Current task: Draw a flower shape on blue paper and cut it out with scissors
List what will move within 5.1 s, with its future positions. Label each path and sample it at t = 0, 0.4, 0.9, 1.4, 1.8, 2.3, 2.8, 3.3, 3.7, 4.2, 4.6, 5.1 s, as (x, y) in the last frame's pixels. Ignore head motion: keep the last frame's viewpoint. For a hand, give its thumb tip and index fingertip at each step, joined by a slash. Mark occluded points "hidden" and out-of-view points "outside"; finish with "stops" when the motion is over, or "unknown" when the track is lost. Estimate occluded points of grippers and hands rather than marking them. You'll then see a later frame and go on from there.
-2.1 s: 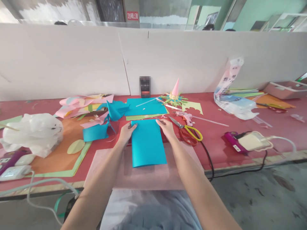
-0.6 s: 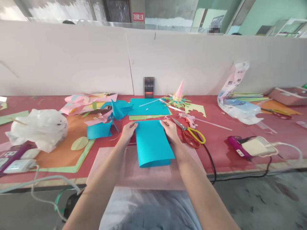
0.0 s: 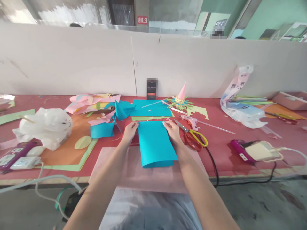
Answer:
folded blue paper sheet: (156, 144) (156, 145) (158, 155) (157, 155) (159, 155) (156, 145) (155, 143) (157, 143) (156, 142) stops
left hand: (140, 123)/(140, 125) (138, 123)/(139, 125) (147, 131)/(146, 132) (148, 132)/(147, 134) (148, 133)/(147, 134) (141, 124)/(139, 128) (143, 125)/(139, 131) (145, 126)/(139, 132) (145, 127)/(139, 132) (145, 128)/(142, 131) (145, 127)/(140, 132) (147, 132)/(146, 131)
right hand: (164, 122)/(163, 124) (163, 123)/(162, 125) (158, 128)/(158, 131) (158, 128)/(159, 132) (159, 127)/(160, 130) (164, 122)/(163, 125) (165, 122)/(164, 123) (165, 122)/(164, 123) (166, 122)/(165, 123) stops

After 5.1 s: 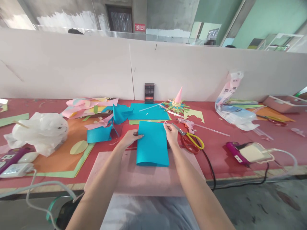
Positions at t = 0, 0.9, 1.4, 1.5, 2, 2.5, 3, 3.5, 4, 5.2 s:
folded blue paper sheet: (153, 144) (149, 141) (148, 139) (149, 138) (149, 137) (150, 135) (150, 135) (152, 135) (154, 156) (151, 149)
left hand: (145, 136)/(144, 134) (142, 131)/(138, 134) (141, 130)/(136, 134) (141, 131)/(138, 134) (139, 128)/(135, 134) (140, 130)/(137, 133) (138, 128)/(133, 134) (135, 124)/(137, 134) (141, 130)/(142, 131) (139, 128)/(138, 130)
right hand: (165, 124)/(164, 127) (165, 124)/(164, 127) (166, 124)/(165, 126) (167, 123)/(166, 126) (167, 123)/(166, 126) (169, 122)/(168, 126) (170, 122)/(168, 126) (171, 123)/(169, 125) (157, 129)/(157, 131) (161, 126)/(161, 130)

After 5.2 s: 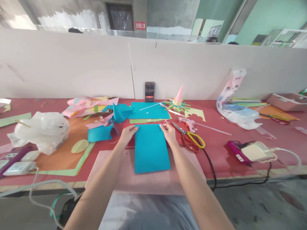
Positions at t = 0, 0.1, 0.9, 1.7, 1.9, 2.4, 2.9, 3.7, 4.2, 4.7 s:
folded blue paper sheet: (151, 148) (150, 148) (148, 145) (148, 144) (148, 143) (149, 138) (149, 133) (143, 125) (142, 126) (159, 134)
left hand: (139, 127)/(138, 129) (138, 127)/(138, 130) (139, 127)/(136, 134) (138, 125)/(135, 132) (137, 125)/(135, 131) (139, 127)/(135, 133) (139, 126)/(135, 133) (127, 120)/(133, 120) (133, 123)/(133, 123) (129, 121)/(144, 130)
right hand: (161, 125)/(161, 129) (160, 124)/(161, 129) (161, 124)/(161, 128) (162, 124)/(159, 125) (159, 126)/(159, 130) (161, 125)/(161, 130) (160, 125)/(161, 130) (157, 129)/(155, 124) (156, 129)/(157, 121) (159, 129)/(157, 129)

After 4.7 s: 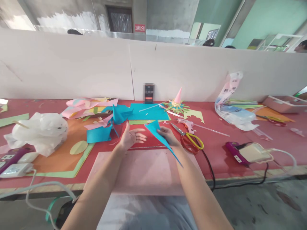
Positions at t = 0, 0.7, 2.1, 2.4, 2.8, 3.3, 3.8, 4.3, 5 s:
folded blue paper sheet: (159, 135) (149, 149) (152, 151) stops
left hand: (129, 122)/(144, 132) (140, 128)/(139, 132) stops
right hand: (159, 130)/(156, 130) (166, 122)/(159, 124) (160, 132)/(161, 136) (160, 133)/(160, 135) (159, 133)/(159, 134) (159, 132)/(160, 136) (159, 132)/(166, 137) stops

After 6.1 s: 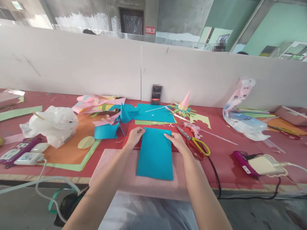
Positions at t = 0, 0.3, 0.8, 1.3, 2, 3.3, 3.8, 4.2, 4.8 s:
folded blue paper sheet: (155, 153) (155, 153) (156, 153) (154, 157) (153, 156) (150, 158) (154, 154) stops
right hand: (165, 134)/(169, 139) (165, 134)/(168, 139) (165, 134)/(167, 139) (166, 133)/(164, 135) (168, 132)/(165, 131) (168, 134)/(167, 137) (167, 132)/(165, 137) (168, 131)/(164, 132) (167, 132)/(171, 139)

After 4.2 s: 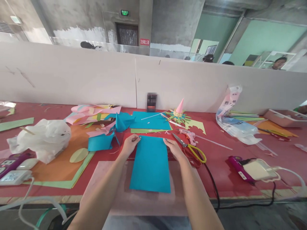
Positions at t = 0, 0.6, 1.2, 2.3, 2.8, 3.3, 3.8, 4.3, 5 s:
folded blue paper sheet: (151, 163) (150, 163) (149, 161) (150, 154) (149, 151) (148, 149) (148, 147) (155, 134) (153, 133)
left hand: (141, 137)/(138, 141) (141, 138)/(138, 141) (140, 137)/(137, 140) (139, 136)/(139, 137) (139, 136)/(138, 140) (138, 136)/(135, 140) (137, 135)/(135, 141) (138, 133)/(144, 140) (148, 144)/(146, 136)
right hand: (164, 139)/(159, 140) (162, 140)/(167, 147) (161, 141)/(166, 147) (160, 140)/(167, 145) (159, 141)/(167, 147) (159, 141)/(167, 146) (158, 142)/(167, 147) (165, 136)/(167, 142) (163, 137)/(163, 141)

